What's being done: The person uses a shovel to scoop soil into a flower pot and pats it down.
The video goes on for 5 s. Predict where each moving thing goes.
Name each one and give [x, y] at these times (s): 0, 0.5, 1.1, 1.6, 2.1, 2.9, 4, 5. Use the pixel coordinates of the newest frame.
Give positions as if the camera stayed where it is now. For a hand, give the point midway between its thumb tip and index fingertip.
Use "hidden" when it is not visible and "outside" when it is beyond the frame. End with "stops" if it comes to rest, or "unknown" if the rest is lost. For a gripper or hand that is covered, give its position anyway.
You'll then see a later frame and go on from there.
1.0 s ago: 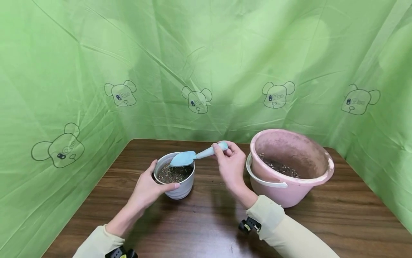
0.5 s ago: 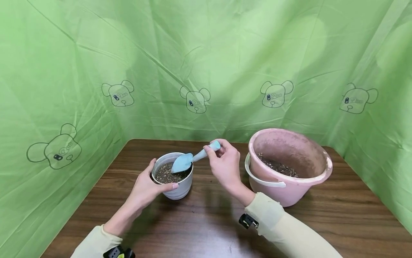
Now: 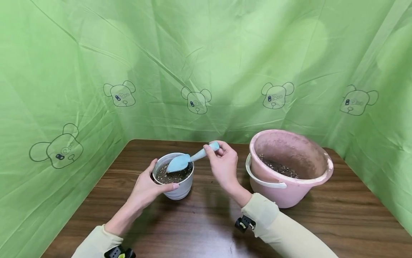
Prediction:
light blue garden shovel: [192, 158] [196, 153] [196, 161] [198, 157] [198, 153] [237, 130] [298, 146] [295, 156]
left hand: [164, 172] [163, 174] [162, 172] [161, 173] [162, 172] [162, 171] [164, 156] [198, 168]
right hand: [206, 146] [213, 142] [210, 146] [212, 144] [212, 140] [263, 113] [322, 130] [308, 138]

